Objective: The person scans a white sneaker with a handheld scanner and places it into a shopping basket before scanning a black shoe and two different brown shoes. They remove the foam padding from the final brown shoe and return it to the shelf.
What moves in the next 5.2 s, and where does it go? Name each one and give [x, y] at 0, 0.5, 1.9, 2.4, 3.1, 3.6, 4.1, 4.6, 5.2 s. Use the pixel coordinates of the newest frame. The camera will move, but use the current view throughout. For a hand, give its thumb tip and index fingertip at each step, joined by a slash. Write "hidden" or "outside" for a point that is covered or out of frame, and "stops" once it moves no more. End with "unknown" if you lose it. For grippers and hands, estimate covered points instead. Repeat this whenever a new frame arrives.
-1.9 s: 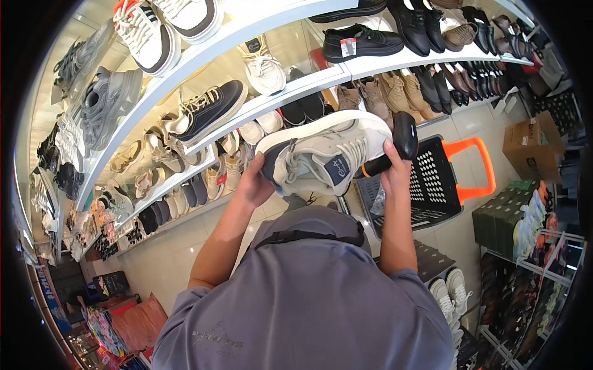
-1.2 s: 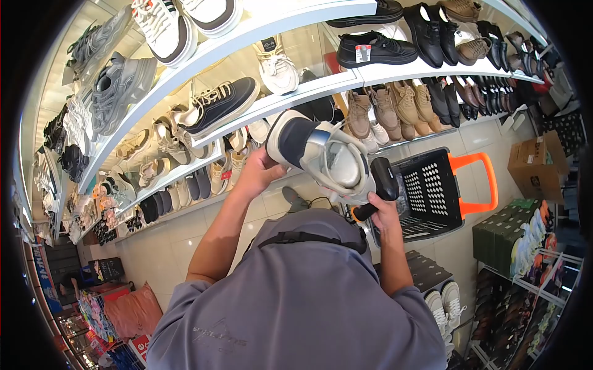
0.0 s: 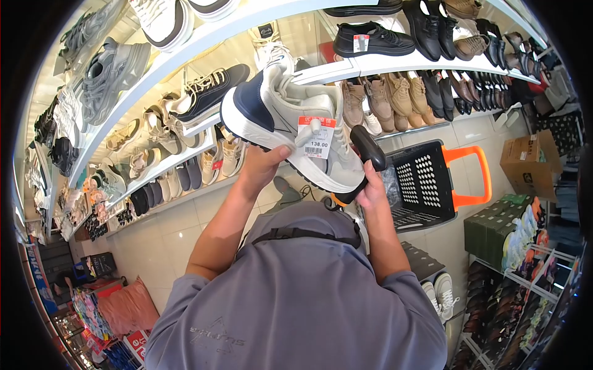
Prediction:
beige and navy sneaker with price tag: [295, 131] [293, 129] [368, 192] [371, 188] [371, 188] [371, 188] hidden hidden hidden
beige and navy sneaker: [272, 48] [272, 48] [272, 48] [272, 48] [274, 60] [286, 72] [280, 81] [333, 125] [392, 166]
black handheld barcode scanner: [365, 153] [360, 152] [386, 207] [364, 192] [362, 197] [358, 194] [360, 151] [409, 116] [459, 183]
left hand: [287, 148]/[290, 119] [280, 146]/[282, 119] [308, 194]/[304, 192] [304, 198]/[300, 193] [272, 64]/[250, 58] [282, 46]/[273, 42] [261, 83]/[276, 75] [286, 143]/[316, 106] [316, 136]/[342, 149]
right hand: [369, 162]/[353, 145] [358, 164]/[349, 144] [377, 203]/[382, 207] [362, 202]/[367, 197] [361, 210]/[366, 202] [348, 206]/[359, 201] [346, 163]/[354, 157] [398, 134]/[398, 106] [449, 188]/[441, 164]

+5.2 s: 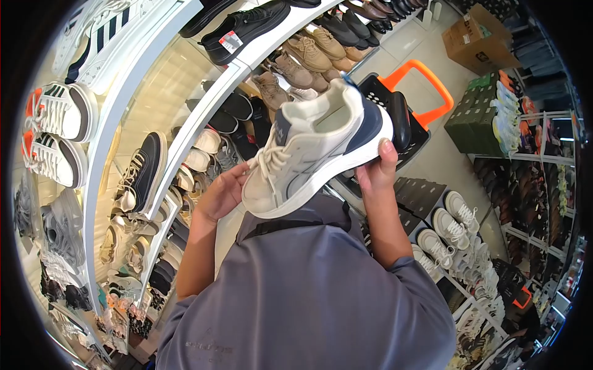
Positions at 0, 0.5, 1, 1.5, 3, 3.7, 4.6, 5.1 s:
beige and navy sneaker: [315, 150] [299, 143] [294, 167] [283, 183] [288, 204] [289, 186] [286, 164] [289, 170]
black handheld barcode scanner: [397, 125] [389, 123] [389, 136] [377, 149] [380, 150] [379, 135] [337, 127] [337, 127]
left hand: [222, 178]/[261, 162] [227, 169]/[243, 153] [229, 189]/[223, 156] [215, 187]/[218, 162] [259, 250]/[242, 220] [250, 214]/[241, 179] [247, 201]/[257, 191] [246, 199]/[256, 187]
right hand: [386, 140]/[367, 114] [386, 135]/[374, 115] [379, 159]/[374, 131] [368, 177]/[355, 143] [378, 181]/[358, 145] [364, 155]/[357, 136] [323, 157]/[316, 133] [315, 155]/[308, 136]

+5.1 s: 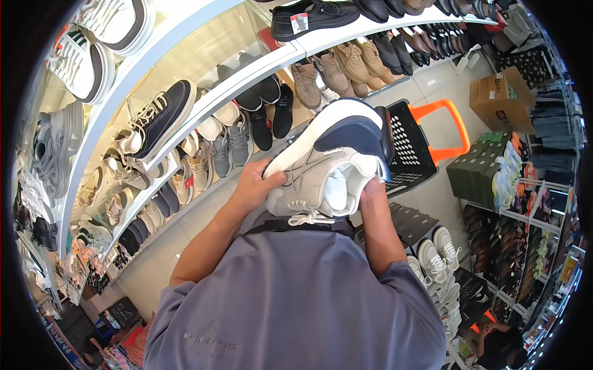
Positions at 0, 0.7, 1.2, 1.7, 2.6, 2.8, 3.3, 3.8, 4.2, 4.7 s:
beige and navy sneaker: [326, 162] [289, 123] [226, 78] [204, 70] [191, 60] [194, 50] [200, 43] [204, 46] [200, 45] [198, 49]
black handheld barcode scanner: [385, 137] [340, 109] [309, 117] [294, 114] [294, 104] [300, 107] [308, 115] [306, 120] [307, 124] [307, 127]
left hand: [285, 176]/[290, 168] [262, 159]/[269, 139] [216, 108]/[219, 98] [194, 72]/[202, 67] [174, 49]/[181, 45] [177, 44]/[185, 43] [177, 47]/[189, 48] [190, 55]/[195, 54] [180, 49]/[184, 49] [171, 40]/[178, 39]
right hand: [359, 155]/[354, 135] [325, 117]/[325, 103] [292, 124]/[297, 119] [274, 124]/[282, 123] [274, 114]/[283, 110] [280, 116]/[289, 114] [290, 124]/[296, 123] [287, 130]/[295, 126] [287, 134]/[297, 130] [287, 136]/[296, 135]

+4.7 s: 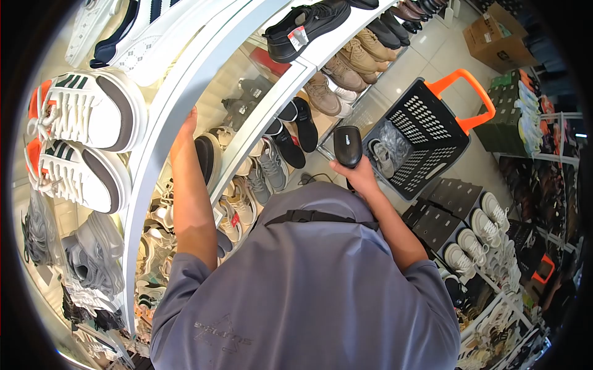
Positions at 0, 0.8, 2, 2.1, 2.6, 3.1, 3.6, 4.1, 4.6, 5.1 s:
beige and navy sneaker: [203, 101] [201, 106] [202, 84] [202, 83] [201, 93] stops
black handheld barcode scanner: [347, 147] [337, 146] [354, 152] [360, 156] [373, 175] [387, 192] [392, 184] [376, 170] [388, 171] [441, 148]
left hand: [167, 99]/[173, 95] [179, 106]/[186, 96] [172, 115]/[183, 120] [174, 118]/[184, 120] [174, 123]/[181, 121] [295, 171]/[299, 170] [316, 188]/[315, 192] [354, 182]/[353, 184] [347, 176]/[345, 179] [383, 166]/[372, 172]
right hand: [331, 164]/[339, 158] [322, 163]/[330, 154] [344, 172]/[348, 162] [348, 173]/[353, 163] [368, 193]/[374, 175] [386, 205]/[393, 191] [385, 195]/[390, 191] [369, 180]/[375, 178] [384, 183]/[389, 179] [437, 155]/[436, 153]

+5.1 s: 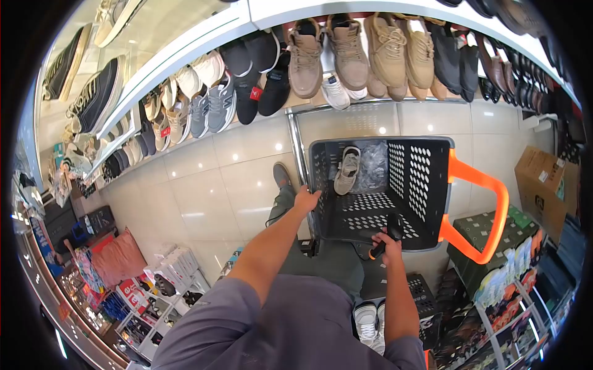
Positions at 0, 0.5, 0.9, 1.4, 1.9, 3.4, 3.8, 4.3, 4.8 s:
beige and navy sneaker with price tag: [347, 170] [347, 170] [347, 170] [347, 170] [317, 154] [314, 172] [295, 183] [296, 185] [357, 200]
black handheld barcode scanner: [392, 230] [351, 227] [320, 220] [308, 204] [312, 214] [320, 224] [341, 245] [338, 263] [388, 334]
black shopping basket with orange handle: [380, 192] [380, 189] [340, 181] [343, 177] stops
left hand: [318, 190]/[305, 185] [314, 187]/[306, 185] [269, 167]/[263, 163] [280, 147]/[277, 134] [315, 167]/[312, 154] [296, 176]/[290, 176] [243, 210]/[245, 213] [217, 271]/[226, 263] outside
right hand: [380, 233]/[382, 229] [344, 242]/[353, 232] [313, 235]/[320, 231] [298, 217]/[299, 210] [303, 225]/[301, 217] [308, 235]/[309, 225] [321, 247]/[331, 233] [315, 272]/[320, 245] [350, 345]/[376, 309]

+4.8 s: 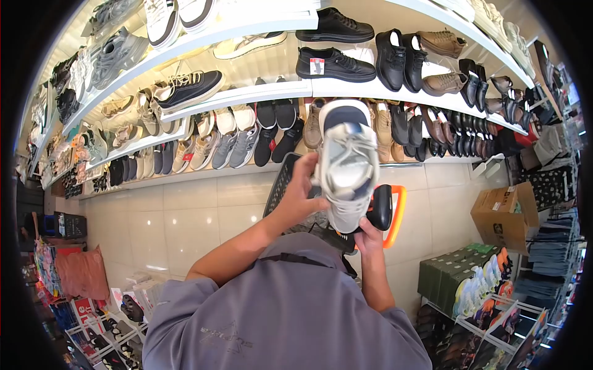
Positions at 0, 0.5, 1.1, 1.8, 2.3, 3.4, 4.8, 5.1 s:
beige and navy sneaker with price tag: [347, 166] [313, 159] [269, 113] [254, 81] [255, 75] [262, 82] [257, 149] [262, 157]
black handheld barcode scanner: [378, 209] [350, 195] [288, 153] [292, 170] [292, 171] [290, 171] [282, 163] [280, 170]
left hand: [331, 203]/[325, 169] [317, 190]/[306, 158] [253, 155]/[257, 140] [232, 93]/[238, 89] [231, 84]/[236, 86] [249, 106]/[248, 100] [232, 151]/[234, 145] [236, 152]/[239, 151]
right hand: [360, 221]/[367, 199] [327, 213]/[341, 188] [268, 158]/[279, 149] [272, 178]/[281, 173] [273, 180]/[281, 175] [272, 180]/[279, 177] [263, 170]/[284, 155] [263, 175]/[285, 162]

